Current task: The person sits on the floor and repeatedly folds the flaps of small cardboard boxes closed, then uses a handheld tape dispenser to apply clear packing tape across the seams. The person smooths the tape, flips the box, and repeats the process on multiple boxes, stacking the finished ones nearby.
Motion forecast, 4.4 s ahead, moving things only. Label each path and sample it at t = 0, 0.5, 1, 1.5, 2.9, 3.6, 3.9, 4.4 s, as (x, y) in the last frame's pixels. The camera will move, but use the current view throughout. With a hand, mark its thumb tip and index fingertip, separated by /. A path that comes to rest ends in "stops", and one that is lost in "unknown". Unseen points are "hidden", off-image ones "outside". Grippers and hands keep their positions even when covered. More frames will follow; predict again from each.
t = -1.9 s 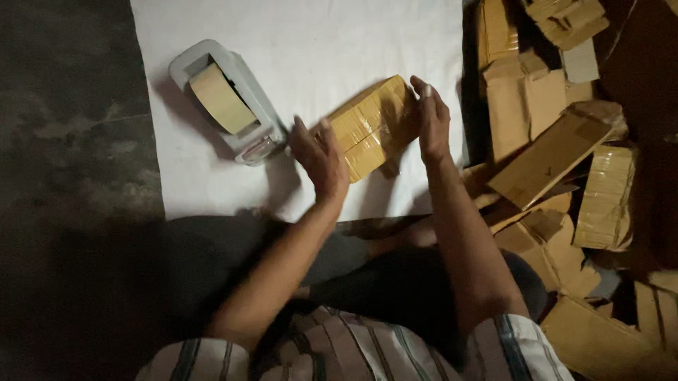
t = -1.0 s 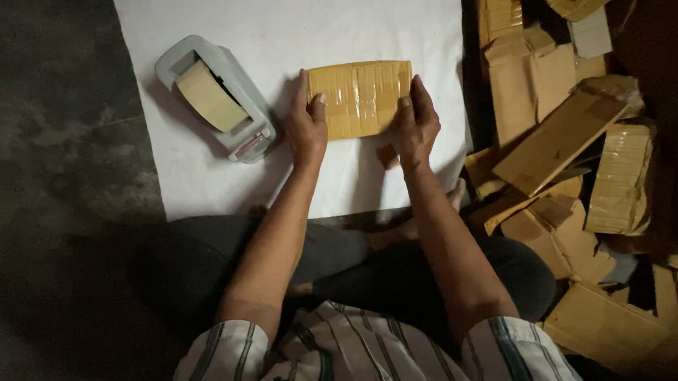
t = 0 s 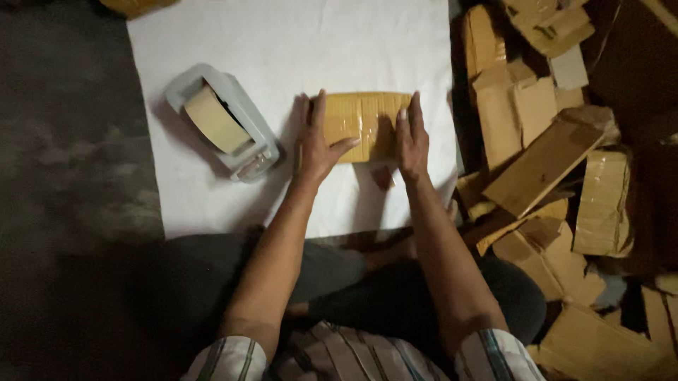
taped brown cardboard box: (366, 127) (390, 101) outside hidden hidden hidden hidden hidden
left hand: (360, 145)/(320, 92) (337, 113)/(309, 93) (376, 168)/(372, 147) (385, 202)/(378, 173) (394, 233)/(381, 233) (406, 236)/(392, 240) (401, 230)/(388, 235) (389, 231)/(383, 231)
right hand: (406, 117)/(419, 99) (432, 96)/(429, 92) (432, 16)/(421, 13) (406, 23)/(381, 21) (397, 184)/(404, 169) (645, 90)/(665, 93) outside (513, 106)/(499, 118)

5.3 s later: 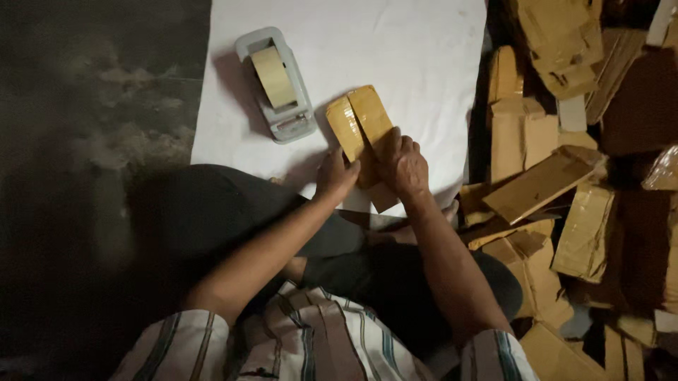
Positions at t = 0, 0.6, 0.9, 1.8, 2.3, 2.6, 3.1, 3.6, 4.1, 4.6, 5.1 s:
small cardboard box with loose flaps: (363, 135) (372, 122) (371, 130) (387, 141) (394, 154) (388, 159) (394, 155) (388, 156) (390, 155) (400, 144) (387, 146)
left hand: (358, 161)/(344, 146) (357, 138)/(326, 102) (348, 142)/(336, 117) (353, 157)/(344, 132) (374, 146)/(384, 99) (393, 137)/(403, 106) (402, 131)/(403, 112) (406, 124)/(407, 110) (395, 118)/(393, 115) (406, 106)/(408, 55) (362, 130)/(355, 124)
right hand: (379, 156)/(395, 130) (386, 143)/(401, 107) (376, 170)/(384, 164) (390, 132)/(386, 127) (383, 144)/(384, 134) (374, 144)/(375, 134) (372, 146)/(373, 134) (372, 149)/(373, 135) (370, 152)/(374, 127) (381, 125)/(380, 117) (381, 144)/(373, 125)

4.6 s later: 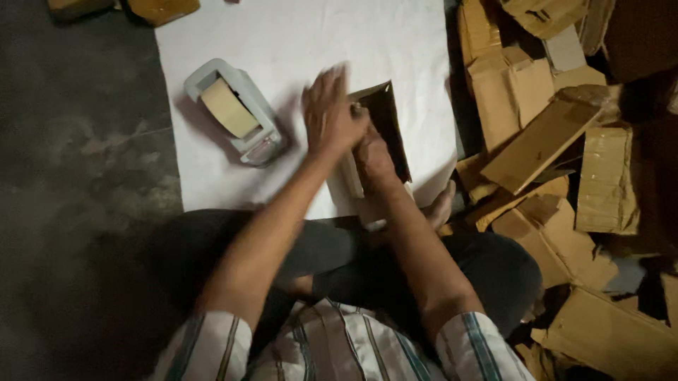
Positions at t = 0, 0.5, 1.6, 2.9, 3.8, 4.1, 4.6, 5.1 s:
small cardboard box with loose flaps: (374, 143) (364, 147) (358, 146) (355, 143) (338, 101) (339, 106) (344, 110) (366, 120)
left hand: (361, 106)/(342, 57) (331, 140)/(325, 136) (324, 147)/(330, 128) (330, 145)/(318, 107) (311, 125)/(295, 95) (311, 124)/(300, 98) (313, 130)/(301, 97) (331, 143)/(333, 90)
right hand: (354, 128)/(354, 120) (358, 147)/(346, 131) (352, 160)/(334, 135) (341, 158)/(333, 155) (335, 159)/(337, 154) (331, 157)/(331, 151) (330, 157)/(335, 155) (347, 163)/(356, 157)

